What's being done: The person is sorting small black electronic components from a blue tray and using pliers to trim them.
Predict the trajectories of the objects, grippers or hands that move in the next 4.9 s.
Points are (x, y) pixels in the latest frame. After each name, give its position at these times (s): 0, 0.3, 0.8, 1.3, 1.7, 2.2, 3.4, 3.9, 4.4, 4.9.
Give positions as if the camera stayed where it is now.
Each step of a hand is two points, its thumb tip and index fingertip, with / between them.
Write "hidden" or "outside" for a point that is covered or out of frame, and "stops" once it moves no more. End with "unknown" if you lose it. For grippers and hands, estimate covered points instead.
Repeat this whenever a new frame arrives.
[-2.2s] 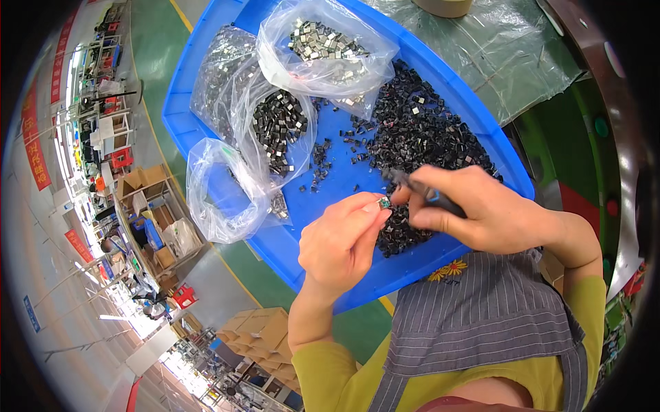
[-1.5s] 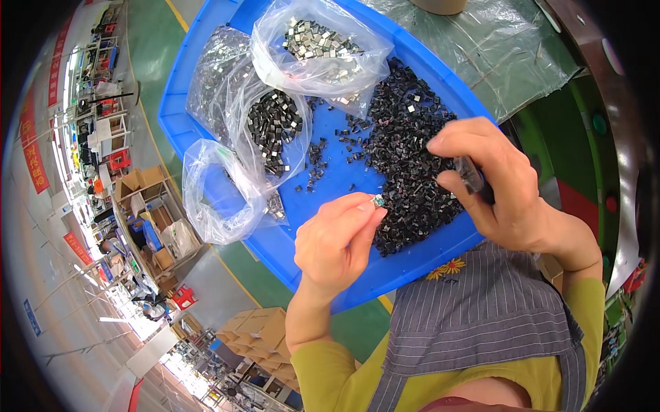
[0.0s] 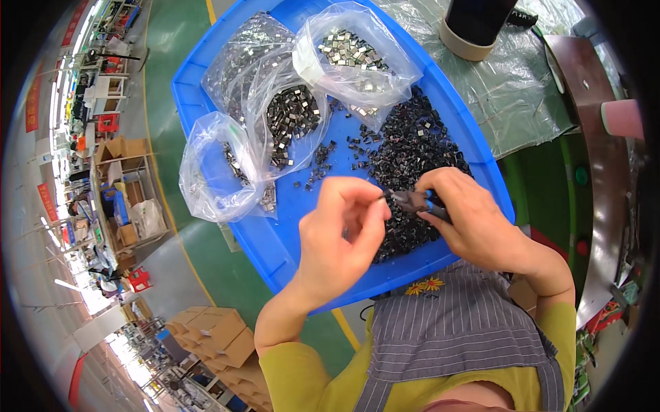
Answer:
pliers with black and blue handles: (421, 203) (413, 203) (419, 199) (420, 201) (422, 199) (425, 205) (407, 204) (406, 216) (402, 213) (408, 212)
small black electronic component: (387, 195) (378, 197) (386, 194) (387, 193) (389, 191) (391, 195) (376, 202) (374, 200) (378, 196) (376, 201)
left hand: (378, 205)/(369, 192) (370, 207)/(363, 179) (382, 203)/(379, 170) (383, 204)/(380, 171) (381, 201)/(381, 167) (384, 205)/(404, 181) (366, 196)/(365, 184) (365, 199)/(361, 191) (368, 195)/(364, 189) (370, 200)/(372, 192)
right hand: (431, 217)/(426, 190) (410, 217)/(403, 186) (409, 216)/(404, 183) (411, 214)/(401, 177) (410, 217)/(409, 186) (406, 218)/(416, 200) (402, 220)/(416, 213) (401, 234)/(409, 221) (400, 237)/(409, 223) (400, 233)/(414, 224)

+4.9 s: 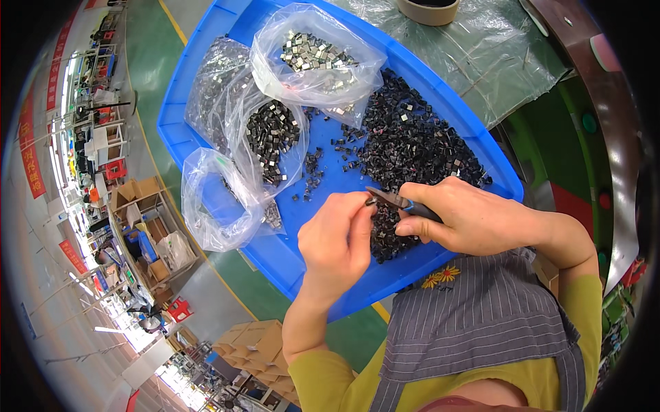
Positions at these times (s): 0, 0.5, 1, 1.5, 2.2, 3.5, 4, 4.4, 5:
small black electronic component: (370, 201) (376, 208) (376, 198) (372, 203) (383, 207) (370, 207) (374, 201) stops
left hand: (364, 201)/(364, 193) (367, 211)/(372, 208) (372, 204)/(371, 196) (349, 192)/(373, 167) (369, 212)/(380, 169) (369, 209)/(363, 160) (372, 206)/(375, 202) (370, 204)/(367, 199) (372, 205)/(359, 197)
right hand: (400, 230)/(416, 215) (409, 234)/(412, 214) (407, 225)/(425, 207) (405, 224)/(420, 203) (408, 227)/(417, 209) (410, 231)/(411, 217) (407, 228)/(420, 211) (401, 222)/(413, 205) (410, 214)/(409, 190)

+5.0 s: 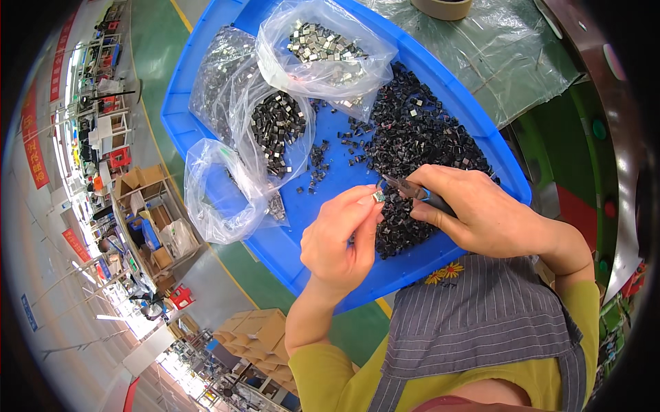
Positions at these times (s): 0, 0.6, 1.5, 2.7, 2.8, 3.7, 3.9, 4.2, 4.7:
left hand: (378, 202)/(365, 195) (404, 229)/(407, 224) (285, 124)/(277, 119) (386, 198)/(377, 161) (386, 198)/(377, 162) (387, 198)/(378, 160) (401, 199)/(382, 162) (402, 198)/(385, 163) (400, 195)/(387, 156)
right hand: (416, 213)/(416, 188) (422, 199)/(423, 180) unknown

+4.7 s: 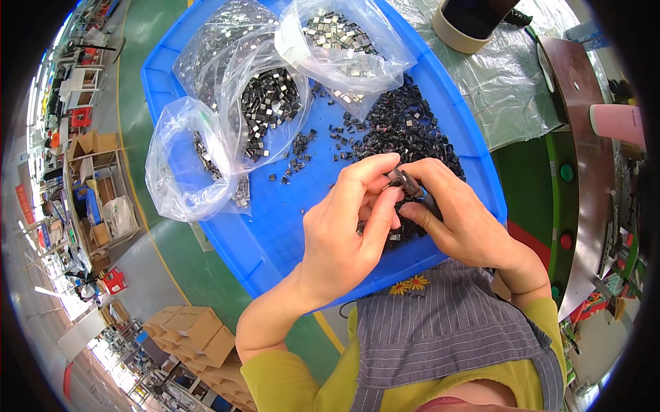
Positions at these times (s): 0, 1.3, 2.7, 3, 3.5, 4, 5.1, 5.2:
pliers with black and blue handles: (417, 192) (415, 191) (412, 193) (405, 198) (400, 204) (401, 204) (407, 205) (408, 205)
small black and silver electronic component: (395, 181) (394, 180) (377, 186) (375, 187) (376, 188) (379, 189) (390, 198) (390, 196)
left hand: (392, 194)/(390, 153) (391, 191)/(391, 154) (373, 194)/(367, 161) (367, 190)/(359, 176) (364, 190)/(357, 178) (369, 190)/(361, 180) (378, 200)/(393, 165) (381, 203)/(396, 169)
right hand: (406, 209)/(402, 178) (406, 207)/(402, 174) (402, 210)/(410, 201) (399, 218)/(410, 204) (397, 226)/(404, 210) stops

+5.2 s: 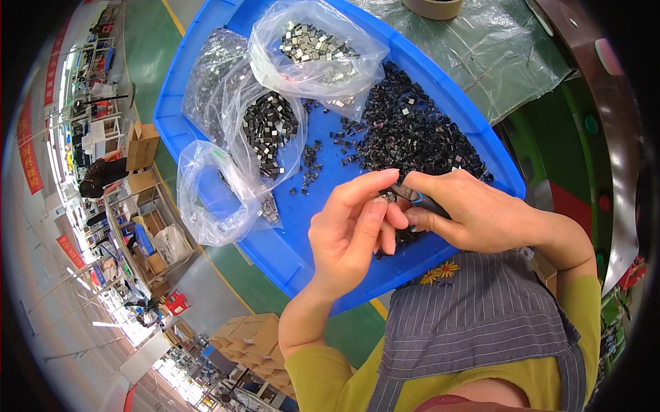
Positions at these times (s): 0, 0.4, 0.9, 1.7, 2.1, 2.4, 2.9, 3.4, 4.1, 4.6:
pliers with black and blue handles: (417, 198) (405, 186) (402, 188) (399, 190) (398, 194) (400, 190) (399, 196) (399, 194) (399, 197) (402, 211)
small black and silver electronic component: (388, 196) (358, 194) (359, 194) (362, 198) (361, 197) (365, 193) (365, 203) (361, 194) (363, 201) (366, 204)
left hand: (380, 204)/(389, 168) (353, 202)/(348, 169) (358, 204)/(352, 171) (362, 204)/(356, 175) (360, 206)/(356, 180) (360, 204)/(357, 176) (364, 212)/(359, 181) (352, 203)/(356, 177) (358, 208)/(356, 179) (354, 203)/(369, 186)
right hand: (410, 220)/(415, 204) (429, 192)/(407, 162) (432, 189)/(407, 158) (422, 189)/(422, 180) (415, 200)/(414, 189) (419, 187)/(418, 175) (422, 194)/(419, 186) (416, 200)/(415, 183) (415, 201)/(420, 190) (407, 235)/(419, 212)

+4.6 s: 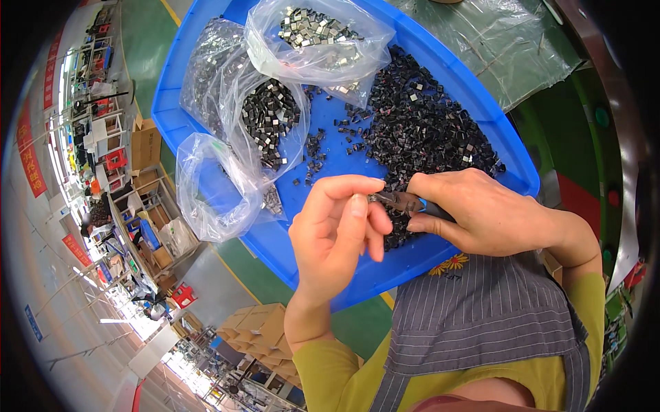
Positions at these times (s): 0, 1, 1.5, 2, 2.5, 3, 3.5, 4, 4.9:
pliers with black and blue handles: (410, 203) (406, 189) (406, 189) (403, 188) (403, 190) (404, 190) (406, 189) (406, 186) (406, 195)
left hand: (360, 196)/(375, 177) (358, 201)/(365, 172) (360, 202)/(368, 171) (363, 202)/(369, 175) (365, 203)/(370, 176) (360, 198)/(370, 171) (356, 194)/(363, 166) (370, 202)/(368, 171) (353, 194)/(367, 171)
right hand: (416, 229)/(429, 204) (431, 194)/(412, 156) (437, 194)/(416, 160) (428, 182)/(425, 164) (429, 187)/(426, 172) (426, 205)/(418, 181) (419, 202)/(419, 181) (430, 183)/(429, 173) (417, 207)/(414, 185)

